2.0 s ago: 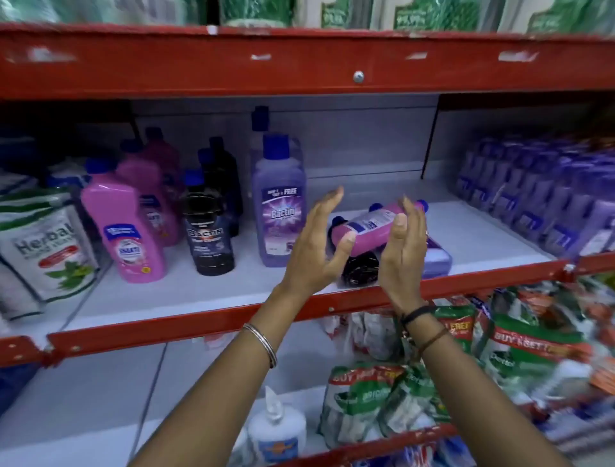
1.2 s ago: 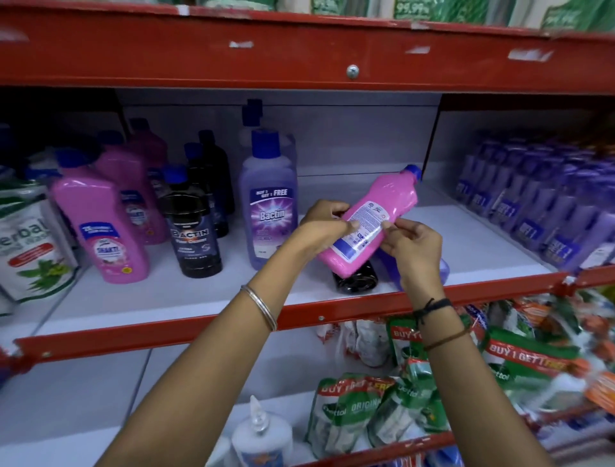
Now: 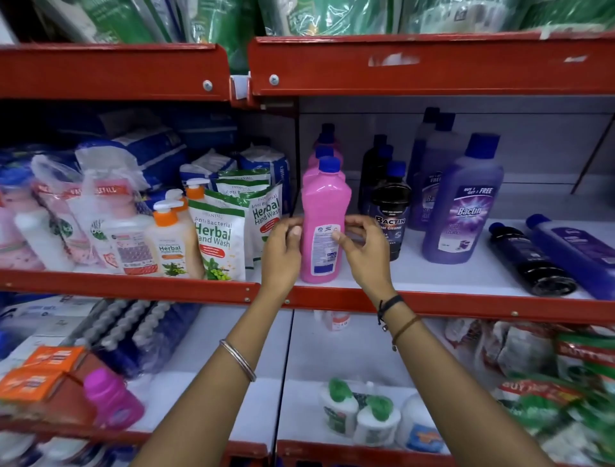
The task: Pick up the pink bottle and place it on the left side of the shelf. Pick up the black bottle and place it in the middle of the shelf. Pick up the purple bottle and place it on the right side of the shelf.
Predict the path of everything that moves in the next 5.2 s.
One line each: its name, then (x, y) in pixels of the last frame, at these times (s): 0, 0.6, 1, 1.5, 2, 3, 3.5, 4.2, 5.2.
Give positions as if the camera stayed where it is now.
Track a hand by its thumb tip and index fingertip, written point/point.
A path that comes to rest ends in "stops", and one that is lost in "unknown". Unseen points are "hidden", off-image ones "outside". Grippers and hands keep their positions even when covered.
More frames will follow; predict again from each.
black bottle with blue cap: (529, 260) (529, 260) (529, 260) (529, 260) (542, 241) (399, 232) (395, 234) stops
purple floor cleaner bottle: (581, 254) (581, 254) (581, 254) (581, 254) (581, 254) (581, 254) (581, 254) (581, 254) (598, 225)
left hand: (302, 230)/(306, 222) (315, 241)/(308, 229) (347, 235)/(337, 215) (523, 256)/(501, 241) (539, 251)/(508, 230) (377, 241)/(380, 224) (384, 251)/(369, 221) (475, 255)/(477, 238) (589, 243)/(561, 224)
right hand: (333, 232)/(342, 219) (332, 246)/(334, 230) (364, 238)/(365, 227) (549, 243)/(545, 238) (545, 249)/(551, 248) (402, 250)/(418, 231) (400, 250)/(401, 234) (509, 237)/(509, 224) (611, 234)/(607, 234)

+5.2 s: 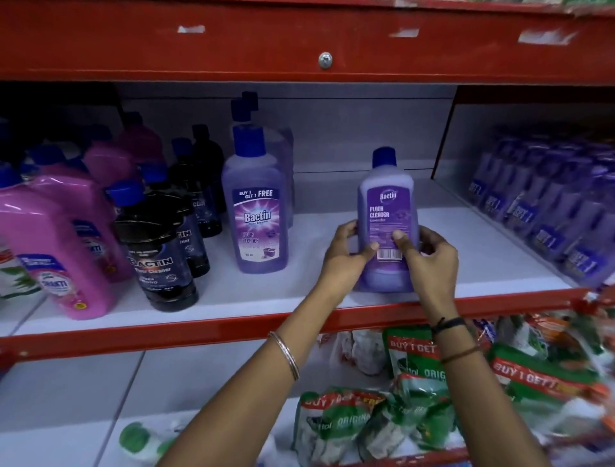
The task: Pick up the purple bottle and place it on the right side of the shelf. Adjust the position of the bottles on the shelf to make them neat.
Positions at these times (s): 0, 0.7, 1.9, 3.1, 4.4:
pink bottle with blue cap: (48, 250) (48, 250) (48, 250) (48, 250) (26, 257)
black bottle with blue cap: (154, 250) (154, 250) (154, 250) (147, 257) (106, 276)
purple floor cleaner bottle: (387, 223) (257, 237) (245, 233) (252, 243) (252, 243)
left hand: (379, 243)/(362, 222) (241, 276)/(221, 236) (214, 264)/(211, 223) (49, 276)/(100, 228) outside
right hand: (394, 233)/(400, 231) (256, 276)/(285, 240) (290, 247)/(278, 230) (148, 249)/(171, 225) (51, 274)/(3, 274)

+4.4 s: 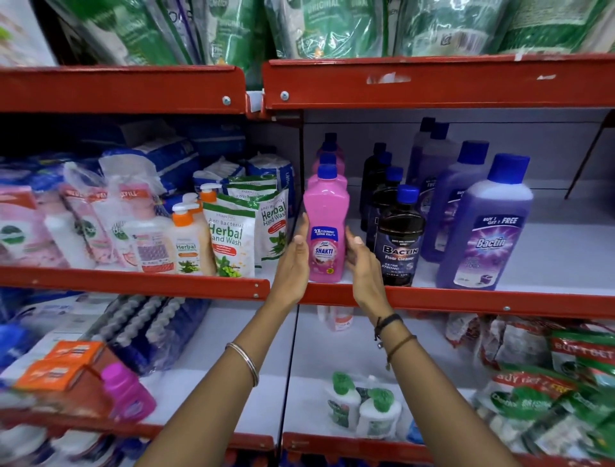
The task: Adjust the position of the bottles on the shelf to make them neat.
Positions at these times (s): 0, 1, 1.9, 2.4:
left hand: (303, 232)/(308, 209) (299, 250)/(306, 228) (388, 260)/(375, 241) (427, 274)/(421, 248)
right hand: (352, 236)/(333, 232) (348, 254)/(331, 259) (423, 260)/(413, 247) (503, 275)/(481, 256)

